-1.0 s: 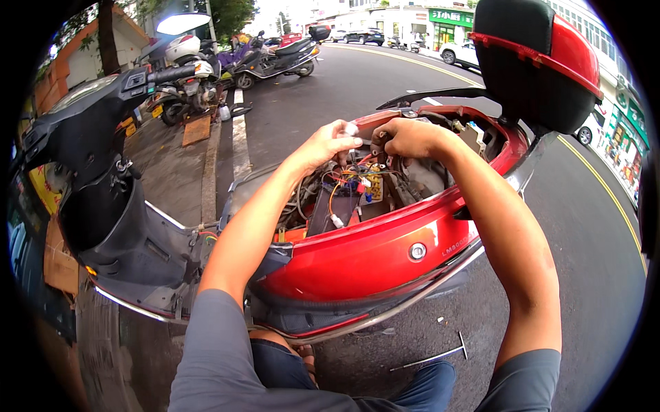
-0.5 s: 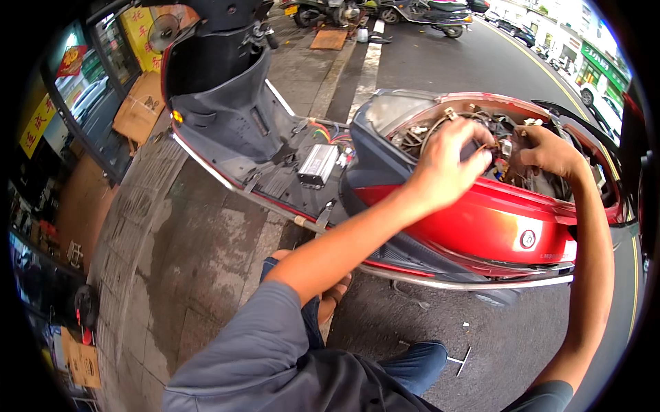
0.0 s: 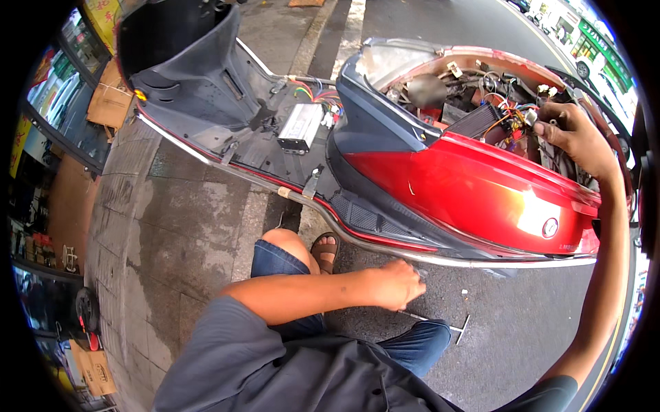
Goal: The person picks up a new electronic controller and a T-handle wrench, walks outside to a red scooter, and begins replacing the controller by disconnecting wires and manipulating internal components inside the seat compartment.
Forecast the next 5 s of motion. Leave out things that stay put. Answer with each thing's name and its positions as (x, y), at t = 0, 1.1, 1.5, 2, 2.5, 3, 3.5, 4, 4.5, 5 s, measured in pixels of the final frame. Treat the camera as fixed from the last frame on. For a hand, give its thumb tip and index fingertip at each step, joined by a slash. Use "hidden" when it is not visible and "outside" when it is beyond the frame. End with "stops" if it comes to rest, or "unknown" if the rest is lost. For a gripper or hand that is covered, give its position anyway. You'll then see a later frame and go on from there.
black controller box with colored wires: (475, 122) (475, 122) (475, 122) (489, 109) (491, 93) (484, 97) (478, 100) (471, 103) (483, 88) (471, 94)
left hand: (402, 308)/(413, 292) (416, 150)/(419, 167) (468, 106)/(467, 117) (475, 86)/(477, 98) (472, 82)/(473, 91) (490, 99)/(484, 107) (480, 111)/(479, 120) (465, 100)/(466, 111) (464, 88)/(467, 95) (476, 91)/(470, 95)
right hand: (537, 128)/(543, 127) (515, 162)/(524, 165) (519, 155)/(527, 176) (529, 133)/(536, 138) (495, 100)/(493, 100) (493, 113)/(490, 120) (469, 141)/(475, 149) (477, 107)/(479, 115) (515, 98)/(514, 116) (486, 101)/(483, 110)

